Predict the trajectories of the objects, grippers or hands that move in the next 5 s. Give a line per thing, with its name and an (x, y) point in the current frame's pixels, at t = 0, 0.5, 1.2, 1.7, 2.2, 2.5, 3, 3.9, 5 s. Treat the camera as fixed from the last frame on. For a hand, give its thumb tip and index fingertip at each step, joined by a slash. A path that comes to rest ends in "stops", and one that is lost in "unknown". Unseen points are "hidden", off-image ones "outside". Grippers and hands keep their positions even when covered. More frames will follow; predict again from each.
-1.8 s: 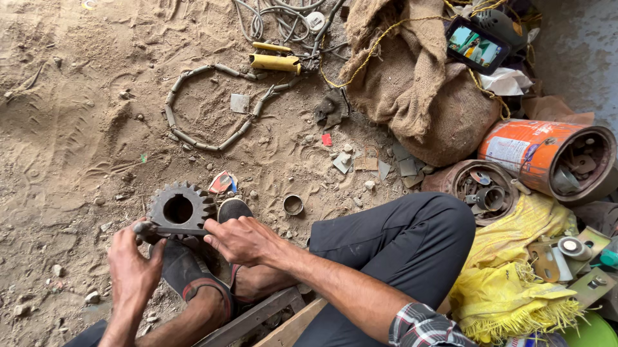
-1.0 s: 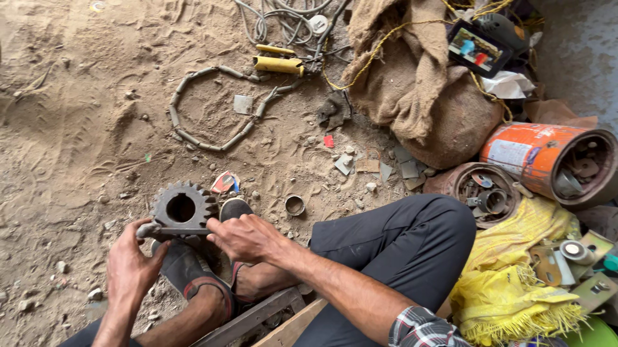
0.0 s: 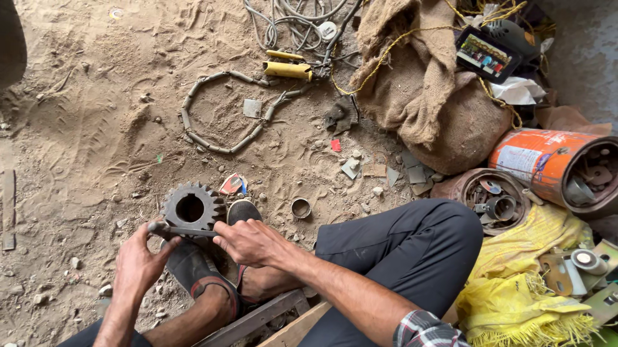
small metal hammer: (183, 230) (185, 225) (185, 233) (187, 228) (185, 230) (184, 230) (183, 228) (185, 230) (203, 212)
metal ring with side holes: (161, 235) (165, 235) (166, 240) (165, 239) (165, 238) (162, 238) (162, 234) (162, 234) (146, 226)
left hand: (179, 242)/(162, 221) (181, 246)/(163, 225) (188, 250)/(166, 223) (184, 245)/(164, 224) (182, 246)/(165, 222) (181, 245)/(164, 222) (186, 245)/(166, 223) (182, 245)/(166, 229) (161, 234)/(132, 216)
right hand: (216, 240)/(227, 235) (216, 236)/(227, 231) (218, 242)/(228, 234) (220, 236)/(230, 231) (218, 239)/(230, 237) (217, 239)/(227, 232) (217, 238)/(228, 231) (218, 239)/(226, 231) (228, 227)/(236, 225)

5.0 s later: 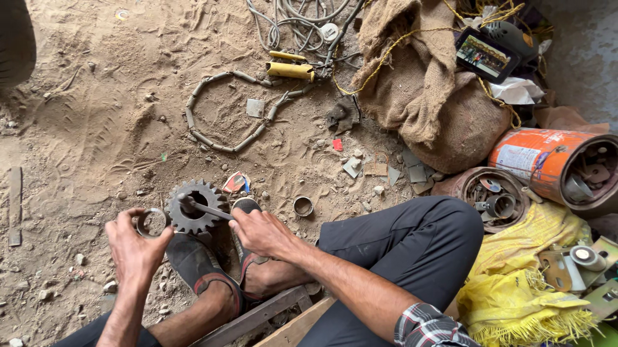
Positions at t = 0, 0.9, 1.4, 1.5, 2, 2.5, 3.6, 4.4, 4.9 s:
small metal hammer: (208, 209) (226, 208) stops
metal ring with side holes: (152, 223) (224, 220) (220, 215) (219, 215) (217, 216) (222, 213) (220, 210) (220, 221) (223, 222)
left hand: (167, 231)/(138, 213) (227, 235)/(216, 202) (218, 222)/(220, 203) (217, 222)/(219, 203) (213, 215)/(217, 204) (220, 217)/(218, 205) (217, 216)/(212, 201) (211, 221)/(213, 208) (213, 220)/(216, 209)
right hand: (232, 223)/(240, 222) (231, 215)/(228, 205) (228, 209)/(228, 205) (227, 211)/(227, 207) (225, 211)/(224, 211) (227, 213)/(227, 210) (232, 205)/(234, 204) (227, 214)/(224, 212) (224, 216)/(224, 213)

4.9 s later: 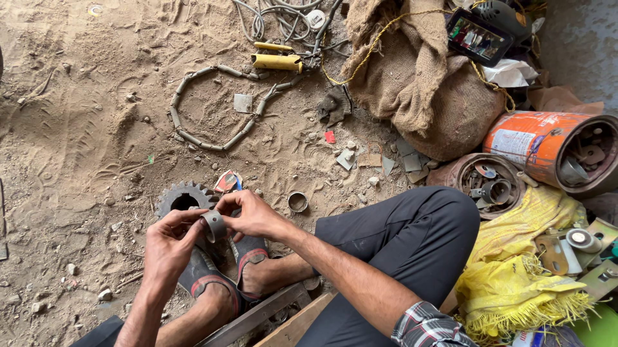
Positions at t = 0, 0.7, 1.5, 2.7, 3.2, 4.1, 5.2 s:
small metal hammer: (214, 212) (214, 212) (214, 212) (214, 212) (214, 212) (194, 224) (193, 227)
metal ring with side holes: (214, 226) (215, 227) (211, 227) (215, 229) (202, 222) (162, 234) (156, 240)
left hand: (204, 224)/(206, 212) (204, 224)/(207, 213) (202, 224)/(205, 211) (206, 226)/(209, 215) (197, 222)/(199, 210) (170, 231)/(167, 225) (154, 246)/(150, 243)
right hand: (214, 219)/(214, 216) (216, 220)/(215, 217) (215, 220)/(216, 217) (222, 221)/(226, 221) (218, 202)/(221, 205) (220, 229)/(226, 208) (219, 232)/(219, 222)

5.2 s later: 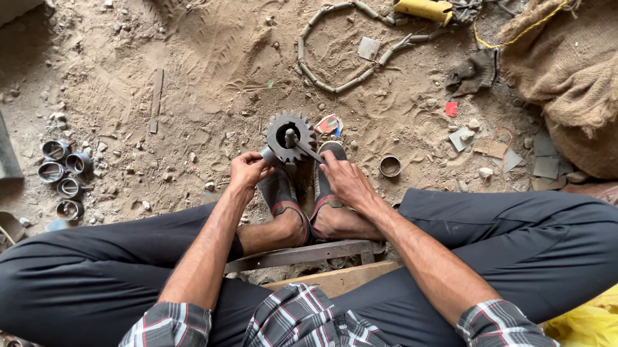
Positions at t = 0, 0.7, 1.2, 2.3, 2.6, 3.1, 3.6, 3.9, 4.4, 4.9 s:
small metal hammer: (304, 148) (299, 145) (301, 145) (354, 77) stops
metal ring with side holes: (268, 156) (270, 154) (270, 154) (316, 147) (321, 149) (329, 152) (327, 150) (326, 154) (330, 153) (330, 144)
left hand: (265, 160)/(263, 157) (266, 160)/(264, 157) (265, 160)/(263, 156) (314, 143)/(315, 138) (318, 145)/(319, 141) (320, 145)/(321, 139) (319, 144)/(320, 139) (320, 147)/(326, 139) (322, 142)/(327, 136) (320, 137)/(325, 132)
right hand: (321, 165)/(323, 156) (315, 167)/(315, 154) (317, 168)/(315, 154) (326, 147)/(327, 144) (329, 147)/(329, 145) (332, 148)/(333, 146) (332, 149)/(333, 146) (335, 149)/(335, 149) (336, 145)/(337, 144) (341, 138)/(339, 132)

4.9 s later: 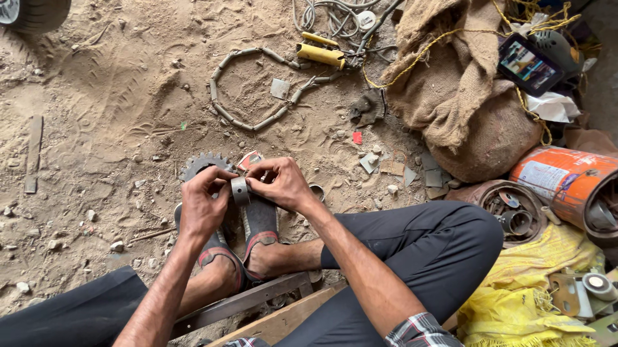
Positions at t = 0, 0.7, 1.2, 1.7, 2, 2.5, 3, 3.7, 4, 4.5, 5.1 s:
metal ring with side holes: (240, 190) (228, 178) (228, 183) (233, 202) (220, 203) (219, 202) (223, 202) (211, 195) (213, 197) (247, 188) (244, 185)
thin metal pin: hidden hidden hidden (205, 195) (198, 206) (196, 206) (199, 207) (209, 199) (214, 196) (223, 189) (225, 187)
left hand: (229, 184)/(233, 179) (224, 178)/(226, 169) (231, 177)/(233, 169) (218, 201)/(223, 190) (220, 201)/(223, 190) (219, 198)/(223, 189) (220, 198)/(225, 187) (208, 189)/(207, 178) (207, 190)/(207, 176) (225, 199)/(221, 178) (221, 194)/(226, 188)
right hand: (251, 183)/(248, 176) (252, 159)/(243, 153) (241, 178)/(240, 177) (236, 194)/(232, 193) (231, 194)/(230, 198) (233, 193)/(231, 197) (233, 191)/(233, 196) (234, 184)/(231, 191) (232, 190)/(223, 187) (241, 184)/(230, 183) (239, 180)/(232, 183)

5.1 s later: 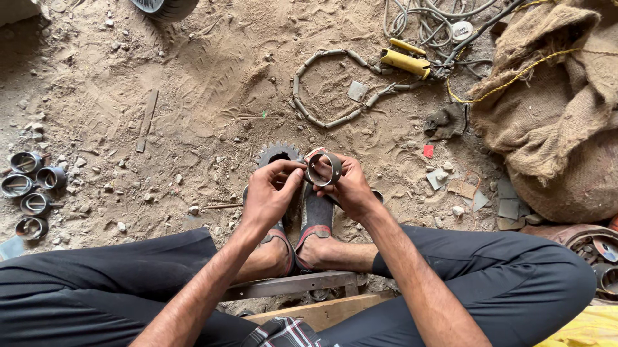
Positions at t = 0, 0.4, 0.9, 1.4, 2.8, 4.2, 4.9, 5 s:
metal ring with side holes: (323, 169) (318, 171) (316, 176) (313, 177) (315, 175) (306, 175) stops
thin metal pin: (304, 168) (301, 168) (290, 172) (279, 177) (291, 177) (304, 177) hidden hidden
left hand: (300, 173)/(305, 168) (300, 173)/(305, 171) (300, 169)/(298, 161) (299, 173)/(298, 168) (301, 172)/(292, 170) (310, 193)/(304, 154) (310, 193)/(309, 159) (310, 195)/(310, 160)
right hand: (320, 163)/(311, 166) (317, 166)/(309, 165) (314, 168)/(307, 169) (314, 174)/(308, 175) (318, 171)/(311, 173) (319, 171)/(320, 178) (321, 167)/(318, 171) (321, 167)/(316, 171)

